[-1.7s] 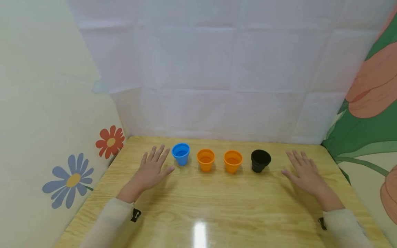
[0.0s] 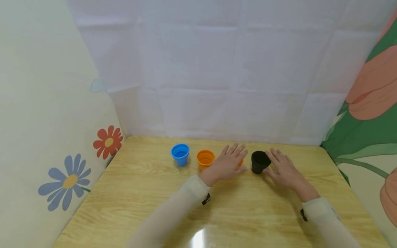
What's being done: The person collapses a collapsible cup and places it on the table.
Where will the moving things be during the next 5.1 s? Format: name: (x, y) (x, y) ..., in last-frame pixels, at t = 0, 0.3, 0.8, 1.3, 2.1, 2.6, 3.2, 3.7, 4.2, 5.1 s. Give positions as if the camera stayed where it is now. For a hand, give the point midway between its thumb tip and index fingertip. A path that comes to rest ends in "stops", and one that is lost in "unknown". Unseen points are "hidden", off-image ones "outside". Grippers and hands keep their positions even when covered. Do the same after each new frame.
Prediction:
black collapsible cup: (260, 162) (260, 162) (260, 161) (262, 166) (256, 172) (246, 182) (242, 187) (237, 187) (233, 187) (232, 187)
left hand: (233, 158) (240, 160) (242, 163) (246, 161) (242, 162) (230, 170) (223, 176) (218, 178) (213, 178) (213, 180)
right hand: (251, 160) (252, 160) (252, 160) (253, 161) (249, 163) (238, 173) (232, 177) (228, 178) (225, 178) (225, 177)

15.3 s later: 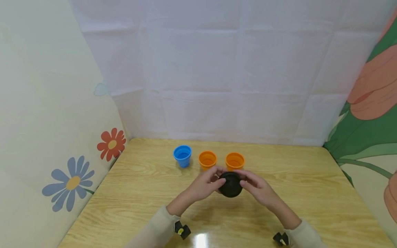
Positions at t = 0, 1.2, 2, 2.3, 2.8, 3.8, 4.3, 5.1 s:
black collapsible cup: (230, 185) (230, 186) (230, 189) (230, 189) (231, 187) (233, 184) (235, 184) (239, 186)
left hand: (214, 175) (213, 178) (212, 183) (212, 182) (212, 178) (215, 177) (218, 179) (222, 189)

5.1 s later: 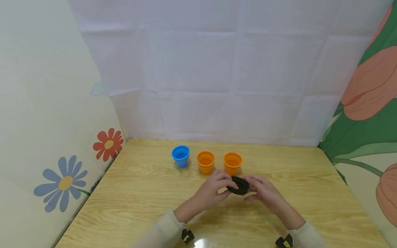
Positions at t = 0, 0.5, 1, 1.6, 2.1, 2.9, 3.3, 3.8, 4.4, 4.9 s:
black collapsible cup: (238, 185) (242, 186) (247, 186) (257, 179) (261, 178) (266, 174) (268, 173) (267, 172) (269, 175) (269, 175)
left hand: (221, 188) (223, 191) (228, 192) (234, 173) (241, 173) (246, 171) (247, 171) (246, 169) (243, 171) (222, 165)
right hand: (229, 178) (231, 178) (236, 176) (248, 171) (254, 170) (257, 169) (261, 168) (262, 166) (256, 160) (241, 157)

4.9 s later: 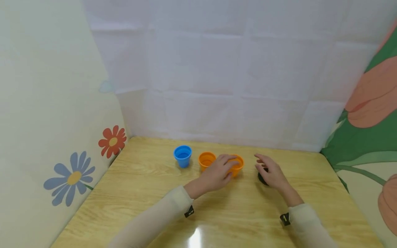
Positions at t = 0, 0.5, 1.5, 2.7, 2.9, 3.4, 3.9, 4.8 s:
orange collapsible cup: (236, 165) (236, 166) (234, 171) (231, 188) (231, 189) (230, 190) (230, 193) (229, 195)
left hand: (223, 167) (220, 166) (217, 166) (214, 177) (213, 178) (213, 178) (212, 181) (210, 184)
right hand: (242, 159) (231, 162) (225, 166) (224, 180) (224, 181) (223, 181) (222, 183) (220, 185)

